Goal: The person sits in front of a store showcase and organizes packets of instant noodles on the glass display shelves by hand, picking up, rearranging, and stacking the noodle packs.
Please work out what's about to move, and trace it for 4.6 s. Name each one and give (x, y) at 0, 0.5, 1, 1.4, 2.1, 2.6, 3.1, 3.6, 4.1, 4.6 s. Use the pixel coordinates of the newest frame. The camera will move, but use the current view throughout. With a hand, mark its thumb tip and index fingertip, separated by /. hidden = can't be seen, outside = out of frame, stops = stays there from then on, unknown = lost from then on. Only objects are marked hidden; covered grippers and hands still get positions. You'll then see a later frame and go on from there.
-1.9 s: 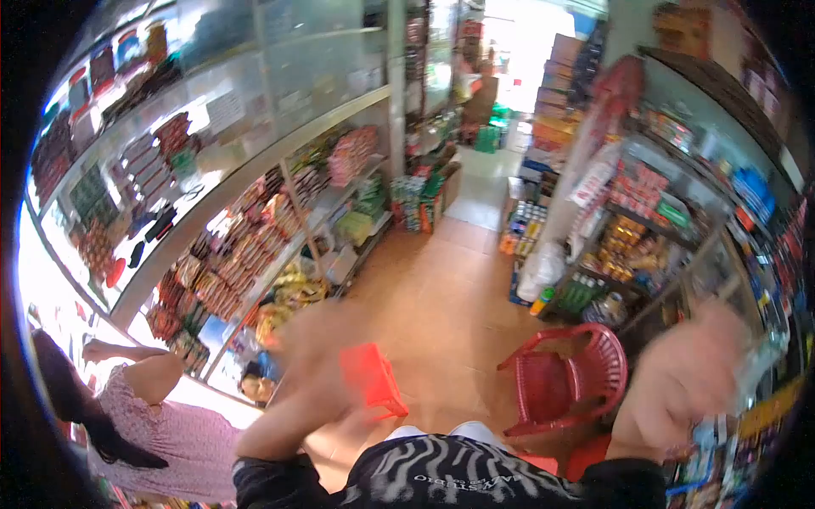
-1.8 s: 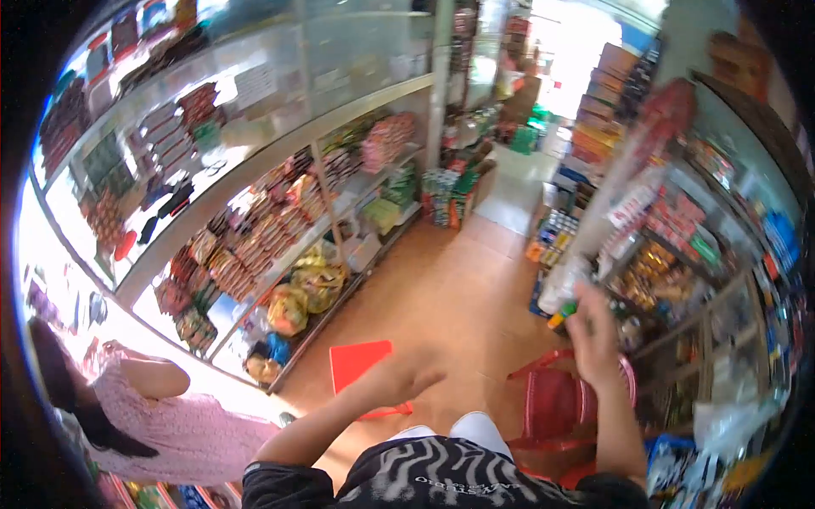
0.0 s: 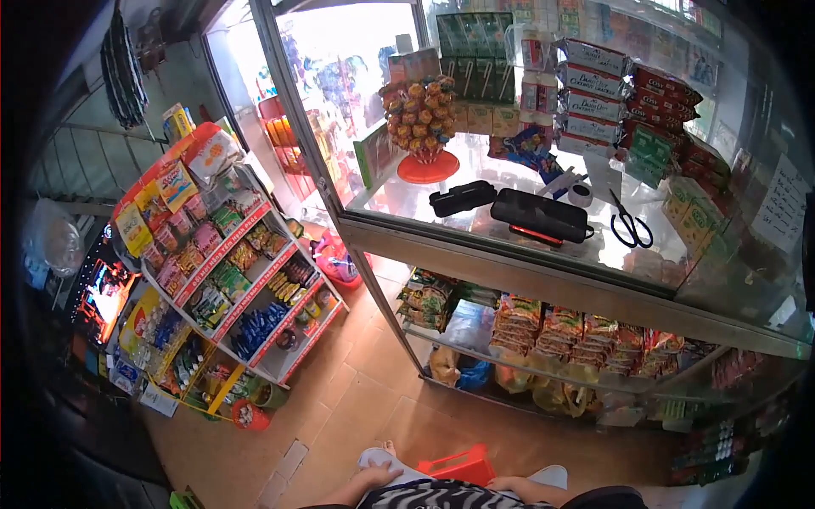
Đệ Nhất noodle packet: hidden (521, 303) (521, 303) (521, 303) (521, 303) (521, 303) (521, 303) (520, 300) (499, 334) (487, 349)
left hand: (404, 469)/(386, 453) (409, 439)/(404, 426) (417, 413)/(411, 403) (428, 407)/(424, 400) (449, 437)/(450, 432) (481, 388)/(482, 384) (486, 373)/(488, 368) (487, 329)/(506, 334) (471, 323)/(502, 328) (463, 338)/(488, 339)
right hand: (476, 491)/(478, 485) (452, 445)/(460, 444) (468, 420)/(477, 420) (466, 425)/(476, 428) (486, 403)/(491, 398) (491, 407)/(493, 405) (501, 385)/(501, 378) (524, 320)/(523, 313) (507, 353)/(505, 346) (521, 325)/(521, 317)

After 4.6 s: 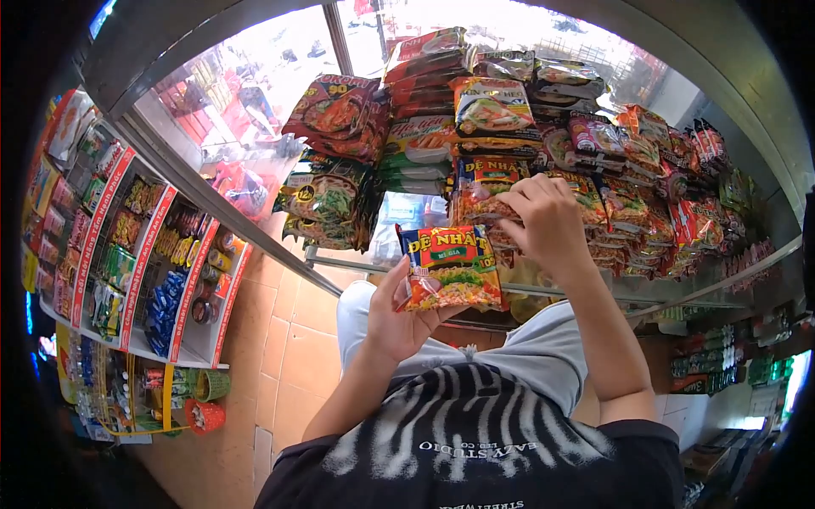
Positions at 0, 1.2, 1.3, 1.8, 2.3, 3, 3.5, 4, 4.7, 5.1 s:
Đệ Nhất noodle packet: (490, 188) (453, 275) (452, 276) hidden hidden hidden hidden hidden hidden hidden
Đệ Nhất noodle packet: hidden (484, 200) (484, 200) (452, 255) (405, 259) (416, 241) (416, 242) (407, 229) (415, 202) (415, 202)
Đệ Nhất noodle packet: (579, 197) (579, 197) (579, 197) (579, 197) (579, 197) (579, 197) (579, 197) (579, 197) (579, 197) (562, 199)
left hand: (399, 257)/(450, 249) (393, 265)/(439, 258) (390, 265)/(438, 259) (400, 253)/(448, 248) (347, 257)/(400, 245) (366, 237)/(396, 232) (373, 245)/(377, 219) (409, 283)/(370, 243) (420, 259)/(421, 221) (417, 247)/(426, 213)
right hand: (506, 213)/(505, 199) (502, 229)/(498, 215) (504, 221)/(503, 211) (486, 279)/(474, 271) (439, 336)/(466, 249) (417, 294)/(452, 230) (443, 288)/(461, 231) (422, 258)/(402, 230) (507, 232)/(502, 198) (566, 224)/(561, 193)

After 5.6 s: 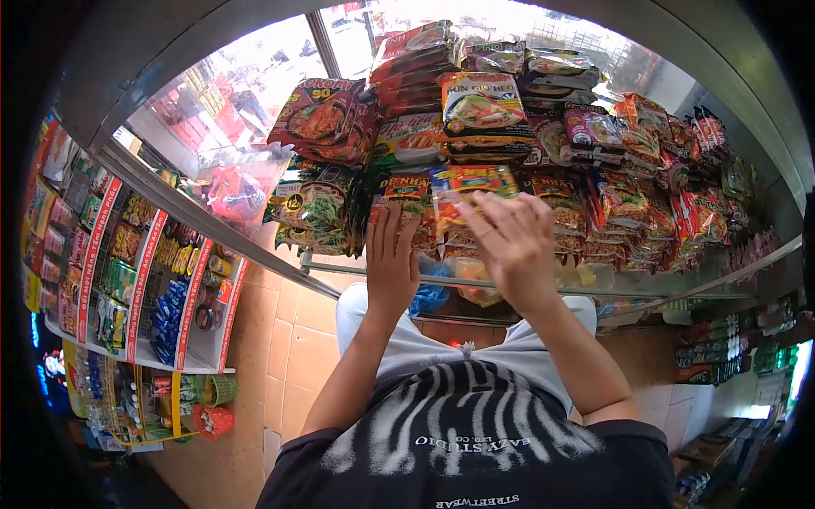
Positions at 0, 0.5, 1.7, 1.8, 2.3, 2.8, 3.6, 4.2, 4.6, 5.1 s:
Đệ Nhất noodle packet: (555, 199) (555, 199) (584, 197) (555, 195) (402, 194) stops
left hand: (412, 251)/(416, 215) (424, 256)/(418, 212) (450, 260)/(455, 224) (442, 266)/(447, 235) (382, 296)/(383, 279) (397, 299)/(399, 287) (424, 324)/(431, 309) (411, 326)/(413, 313) (415, 325)/(417, 313) (431, 321)/(434, 310)
right hand: (486, 234)/(466, 200) (484, 248)/(475, 209) (601, 221)/(600, 209) (577, 222)/(577, 210) (405, 220)/(397, 208) (485, 288)/(480, 271) (569, 323)/(561, 322) (546, 313)/(536, 316) (547, 328)/(537, 332) (552, 328)/(543, 333)

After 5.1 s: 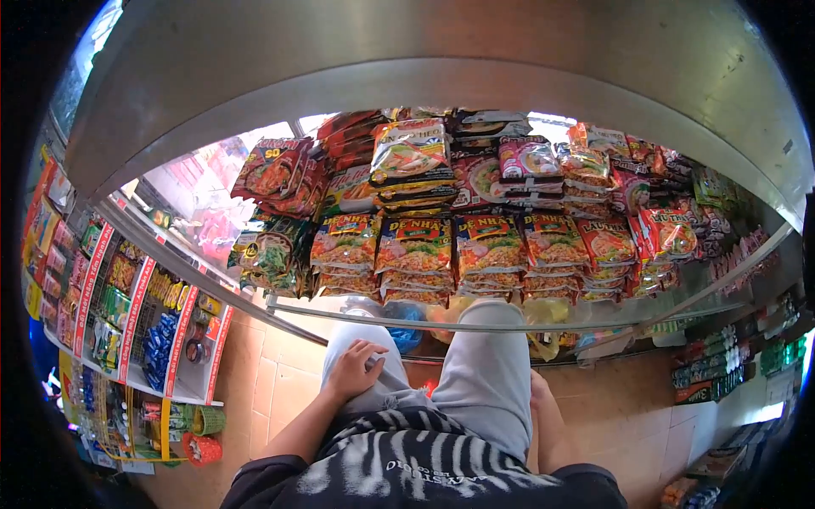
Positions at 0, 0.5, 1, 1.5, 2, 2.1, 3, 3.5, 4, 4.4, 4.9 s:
Đệ Nhất noodle packet: (415, 244) (415, 244) (415, 244) (399, 227) (395, 284) (392, 286) hidden hidden hidden hidden hidden
Đệ Nhất noodle packet: (489, 243) (489, 243) (489, 243) (489, 243) (489, 243) (489, 243) (410, 286) (408, 301) (393, 335) hidden hidden
Đệ Nhất noodle packet: hidden hidden hidden hidden hidden hidden (443, 256) (477, 254) (392, 282) (394, 296) (397, 296)
left hand: (382, 360)/(385, 349) (439, 344)/(446, 331) (391, 290)/(412, 286) (360, 262)/(410, 268) (338, 260)/(389, 249) (335, 264)/(387, 252) (345, 280)/(404, 275) (341, 282)/(385, 275) (346, 295)/(385, 285) (339, 287)/(388, 275) (359, 296)/(394, 283)
right hand: (522, 365)/(512, 370) (599, 355)/(598, 364) (418, 283)/(414, 260) (414, 243)/(410, 230) (467, 271)/(455, 236) (485, 274)/(471, 238) (419, 310)/(410, 288) (486, 268)/(484, 260) (398, 329)/(381, 306) (406, 345)/(433, 270) (409, 349)/(438, 278)

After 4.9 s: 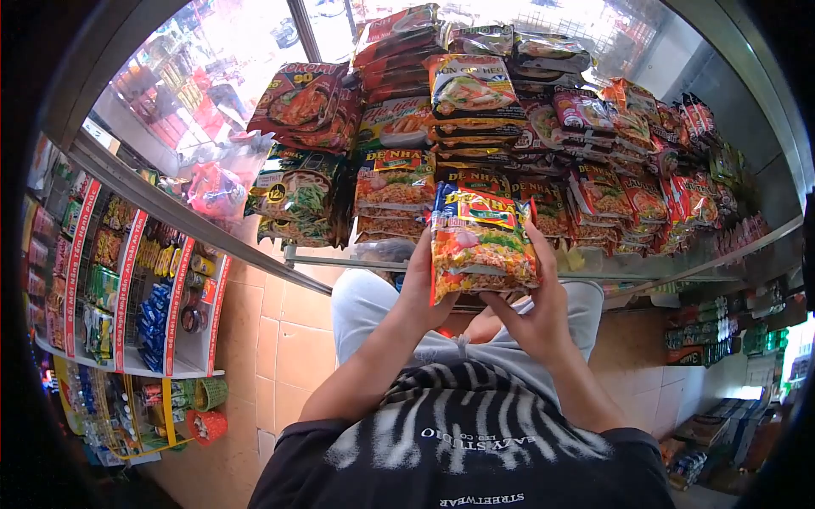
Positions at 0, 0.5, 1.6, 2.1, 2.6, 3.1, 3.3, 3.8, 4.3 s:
Đệ Nhất noodle packet: (483, 239) (517, 182) (484, 156) stops
Đệ Nhất noodle packet: (601, 192) (601, 192) (601, 192) (601, 192) (591, 192) (551, 198) (551, 198) hidden hidden
Đệ Nhất noodle packet: hidden hidden hidden hidden hidden (609, 199) (604, 203) (579, 185) (555, 190)
left hand: (435, 241)/(468, 225) (455, 178)/(475, 171) (454, 195)/(467, 153) (475, 205)/(504, 167) (478, 213)/(499, 173) (495, 230)/(520, 195) (545, 280)/(575, 244) (532, 250)/(537, 212) (542, 296)/(557, 279)
right hand: (489, 298)/(530, 221) (511, 233)/(565, 178) (492, 205)/(513, 149) (604, 220)/(604, 187) (590, 213)/(591, 208) (575, 227)/(570, 204) (599, 227)/(598, 202) (581, 211)/(579, 189) (537, 229)/(543, 187)

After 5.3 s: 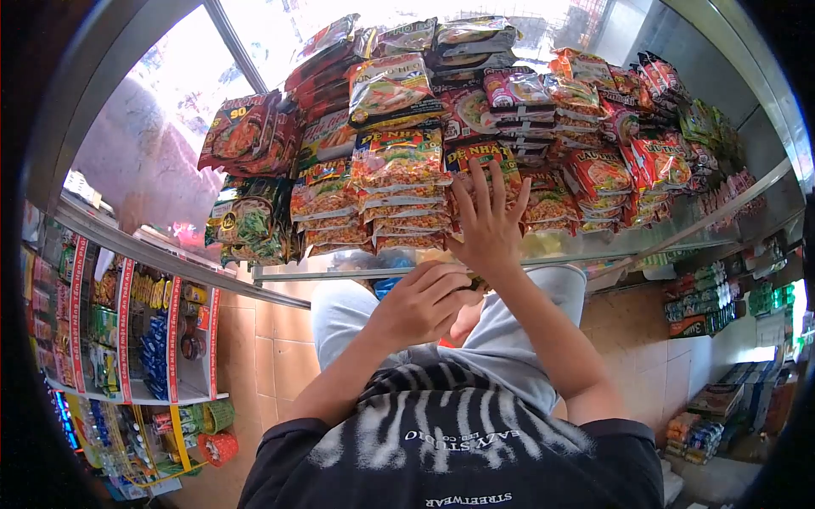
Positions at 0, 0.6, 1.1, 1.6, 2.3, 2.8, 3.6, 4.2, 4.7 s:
Đệ Nhất noodle packet: (397, 159) (397, 159) (397, 159) (404, 159) (487, 167) stops
left hand: (458, 303)/(472, 293) (412, 238)/(417, 185) (426, 282)/(427, 262) (445, 269)/(435, 237) (403, 222)/(401, 173) (400, 221)/(395, 172) (389, 224)/(387, 174) (489, 208)/(506, 171) (479, 194)/(482, 168)
right hand: (449, 234)/(454, 175) (465, 231)/(457, 181) (453, 229)/(461, 162) (436, 185)/(437, 148) (489, 208)/(505, 153) (491, 211)/(504, 147) (485, 211)/(505, 151) (530, 233)/(539, 194) (554, 224)/(560, 195)

